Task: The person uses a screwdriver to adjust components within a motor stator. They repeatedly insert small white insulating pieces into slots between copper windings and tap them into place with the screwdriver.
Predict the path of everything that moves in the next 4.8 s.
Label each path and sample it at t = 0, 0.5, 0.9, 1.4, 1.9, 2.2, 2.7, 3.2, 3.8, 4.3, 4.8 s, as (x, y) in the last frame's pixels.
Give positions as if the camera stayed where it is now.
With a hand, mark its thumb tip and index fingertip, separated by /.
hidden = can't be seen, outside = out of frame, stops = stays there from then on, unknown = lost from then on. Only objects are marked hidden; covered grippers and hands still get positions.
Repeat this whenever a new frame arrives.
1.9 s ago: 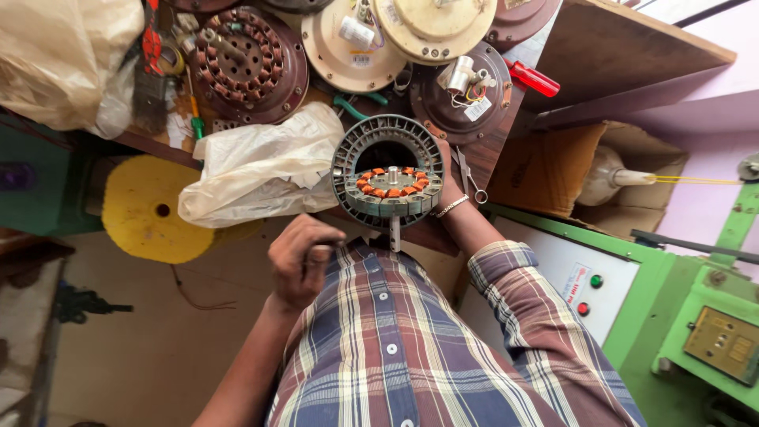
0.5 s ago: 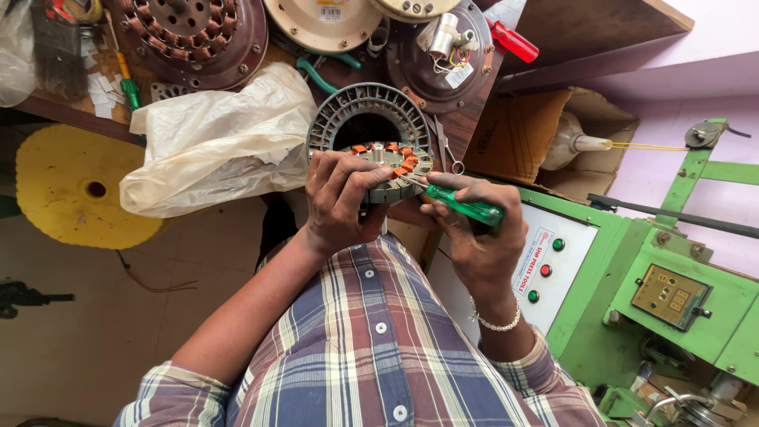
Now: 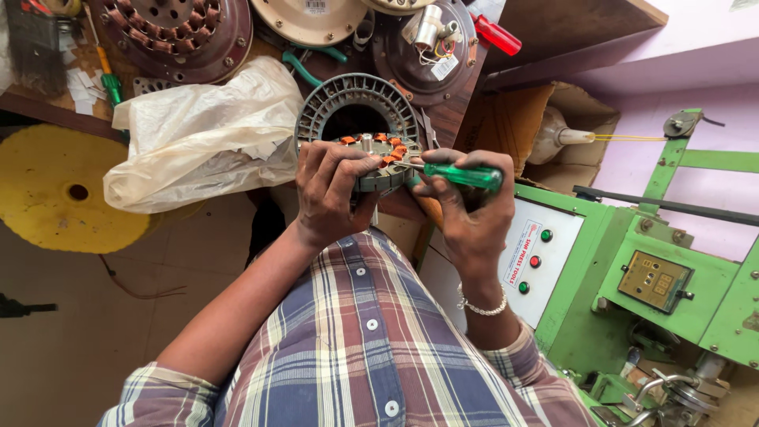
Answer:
motor stator with copper windings and shaft: (370, 163) (374, 149) (383, 141) (375, 140) (383, 147) (371, 141) (376, 147) (379, 144) (379, 149) (379, 155) (378, 157)
green-handled screwdriver: (451, 173) (492, 197) (445, 183) (440, 190) (469, 187) (465, 184) (449, 185) (430, 217) (453, 207) (437, 188) (444, 205)
left hand: (381, 180)/(375, 160) (380, 175)/(387, 134) (380, 162)/(392, 129) (378, 153)/(386, 124) (379, 174)/(375, 119) (360, 164)/(382, 122) (381, 173)/(409, 133) (391, 168)/(403, 134) (385, 166)/(408, 132) (371, 161)/(392, 136) (390, 189)/(389, 147)
right hand: (431, 172)/(458, 153) (487, 194)/(516, 183) (430, 182)/(451, 170) (414, 177)/(426, 168) (442, 183)/(458, 173) (447, 184)/(463, 170) (426, 182)/(440, 166) (408, 205)/(423, 197) (435, 202)/(449, 191) (420, 189)/(424, 174) (420, 197)/(433, 188)

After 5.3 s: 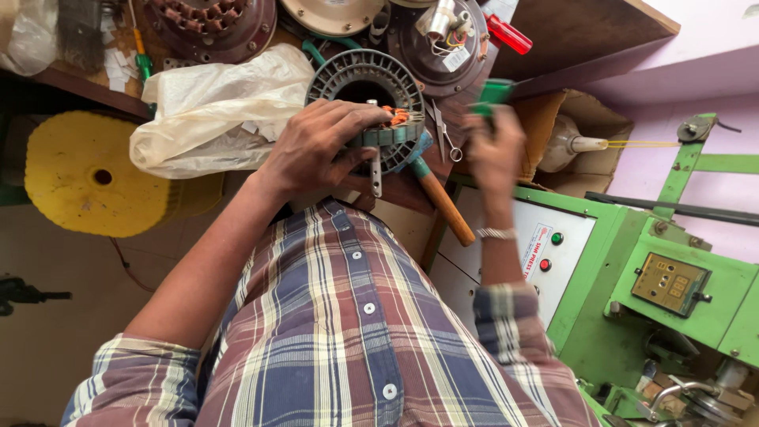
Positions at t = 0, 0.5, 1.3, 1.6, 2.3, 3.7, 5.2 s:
motor stator with copper windings and shaft: (377, 128) (388, 114) (393, 102) (366, 106) stops
left hand: (376, 157)/(385, 114) (370, 147)/(388, 93) (374, 141)/(391, 87) (319, 139)/(302, 95) (253, 116)/(246, 107) (278, 133)/(264, 127) (298, 180)/(304, 169)
right hand: (474, 113)/(472, 113) (410, 136)/(411, 93) (387, 141)/(395, 99) (408, 142)/(428, 106) (478, 147)/(472, 149) (510, 142)/(501, 148) (390, 182)/(379, 175)

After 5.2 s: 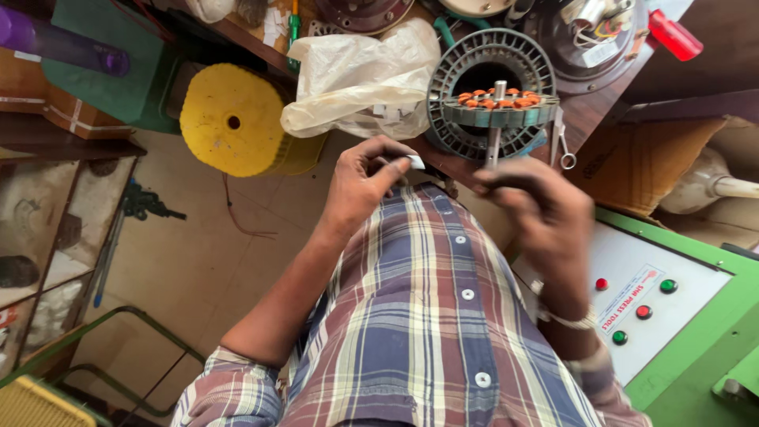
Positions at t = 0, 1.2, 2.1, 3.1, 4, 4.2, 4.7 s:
small white insulating piece: (414, 161) (446, 168) (496, 156) (494, 175) (492, 173) (501, 172) (496, 178)
left hand: (403, 166)/(411, 156) (441, 170)/(438, 166) (491, 156)/(500, 147) (488, 177)/(487, 171) (489, 174)/(493, 159) (491, 186)/(508, 152) (493, 188)/(500, 171)
right hand: (503, 189)/(494, 179) (452, 174)/(457, 156) (496, 163)/(509, 152) (495, 177)/(505, 164) (490, 179)/(501, 166) (509, 175)/(509, 170) (507, 178)/(502, 176)

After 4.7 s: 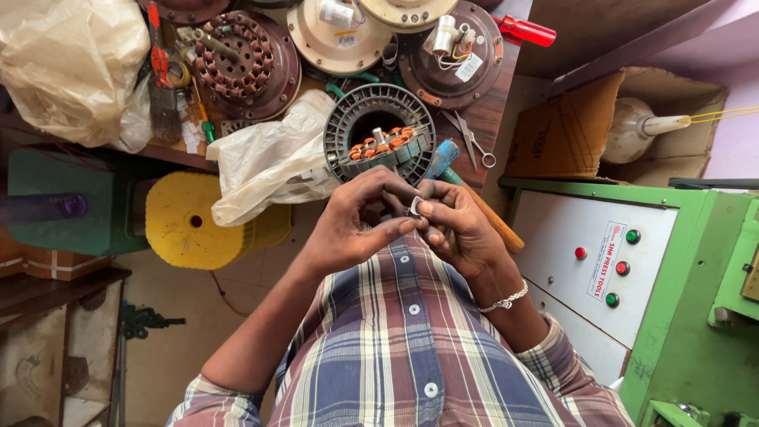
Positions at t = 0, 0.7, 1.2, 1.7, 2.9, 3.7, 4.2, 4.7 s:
motor stator with copper windings and shaft: (383, 151) (392, 160) (371, 137) (365, 139) (375, 136) (368, 148) (366, 159) (357, 162)
small white insulating piece: (416, 206) (424, 173) (400, 142) (395, 141) hidden hidden hidden hidden
left hand: (407, 221)/(407, 204) (395, 179)/(398, 133) (380, 155)/(389, 108) (381, 155)/(383, 117) (382, 163)/(386, 135) (387, 166)/(387, 152) (391, 174)/(388, 157) (379, 181)/(394, 138)
right hand: (424, 204)/(422, 203) (428, 170)/(436, 167) (414, 145)/(406, 138) (403, 145)/(405, 135) (393, 190)/(393, 152) (407, 171)/(393, 154) (404, 169)/(390, 162) (385, 192)/(383, 168)

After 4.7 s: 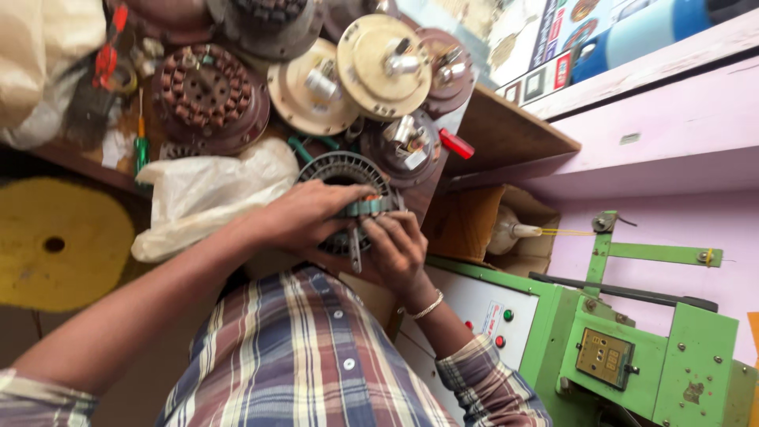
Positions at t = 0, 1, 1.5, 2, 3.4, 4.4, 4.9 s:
left hand: (354, 226)/(375, 192) (362, 240)/(343, 190) (364, 230)/(344, 205) (365, 226)/(340, 196) (358, 213)/(355, 185) (358, 212)/(358, 194) (358, 217)/(362, 180)
right hand: (357, 237)/(366, 216) (365, 239)/(365, 202) (360, 241)/(373, 196) (357, 225)/(367, 194) (380, 208)/(382, 185) (382, 192)/(387, 183) (365, 190)/(371, 176)

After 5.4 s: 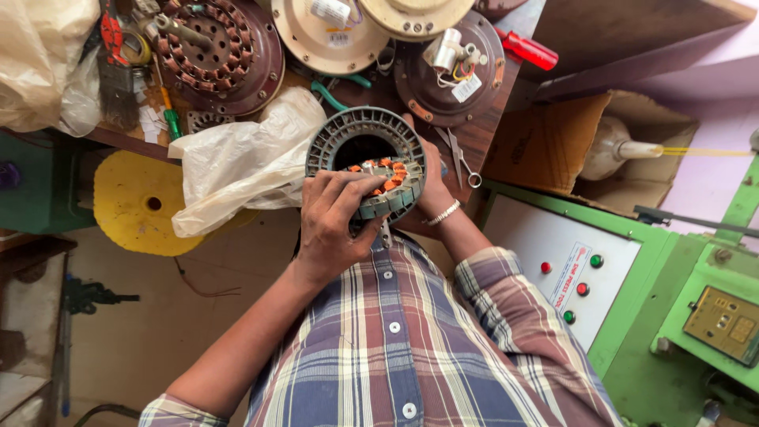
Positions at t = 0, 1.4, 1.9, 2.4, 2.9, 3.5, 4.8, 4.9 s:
motor stator with copper windings and shaft: (379, 190) (373, 198) (365, 202) (366, 200) (364, 202) (367, 201) (387, 189) (380, 191)
green-handled screwdriver: hidden (516, 216) (509, 224) (450, 215) (438, 209) (421, 210) (473, 262) (475, 265)
left hand: (379, 215)/(380, 177) (399, 215)/(379, 190) (391, 213)/(364, 199) (395, 213)/(370, 198) (392, 214)/(369, 199) (396, 212)/(371, 200) (371, 199)/(379, 182) (369, 200)/(380, 179)
right hand: (378, 152)/(396, 134) (516, 221)/(587, 187) (499, 227)/(558, 199) (437, 217)/(467, 185) (423, 211)/(445, 179) (404, 211)/(424, 181) (446, 250)/(461, 240) (453, 253)/(470, 244)

